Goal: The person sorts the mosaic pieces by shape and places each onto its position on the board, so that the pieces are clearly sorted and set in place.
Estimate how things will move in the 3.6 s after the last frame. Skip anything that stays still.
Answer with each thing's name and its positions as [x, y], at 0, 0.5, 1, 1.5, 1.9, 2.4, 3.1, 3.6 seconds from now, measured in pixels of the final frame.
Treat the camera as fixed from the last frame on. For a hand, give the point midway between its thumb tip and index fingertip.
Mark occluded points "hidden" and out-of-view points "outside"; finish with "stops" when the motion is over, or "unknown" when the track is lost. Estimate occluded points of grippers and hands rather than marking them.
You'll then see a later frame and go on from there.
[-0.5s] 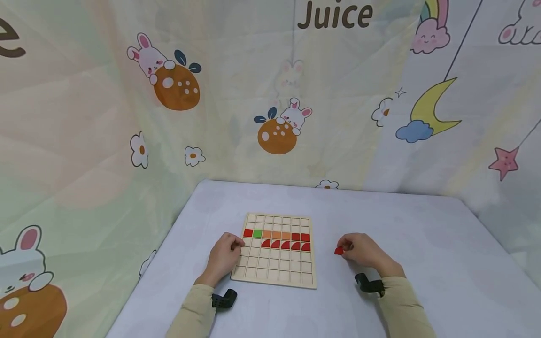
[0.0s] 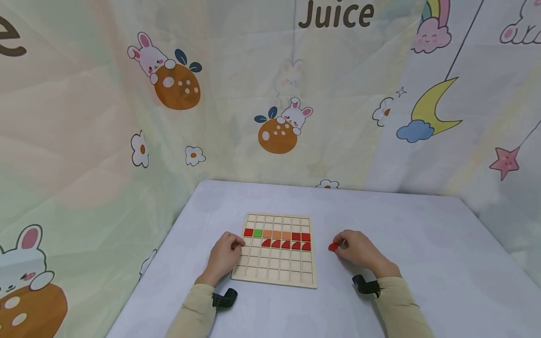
red quarter-circle mosaic piece: [333, 247] [325, 242] [312, 239] [291, 238] [272, 237] [261, 240] [256, 241] [256, 242]
right hand: [338, 250] [327, 244] [314, 242] [292, 242] [275, 240] [262, 243] stops

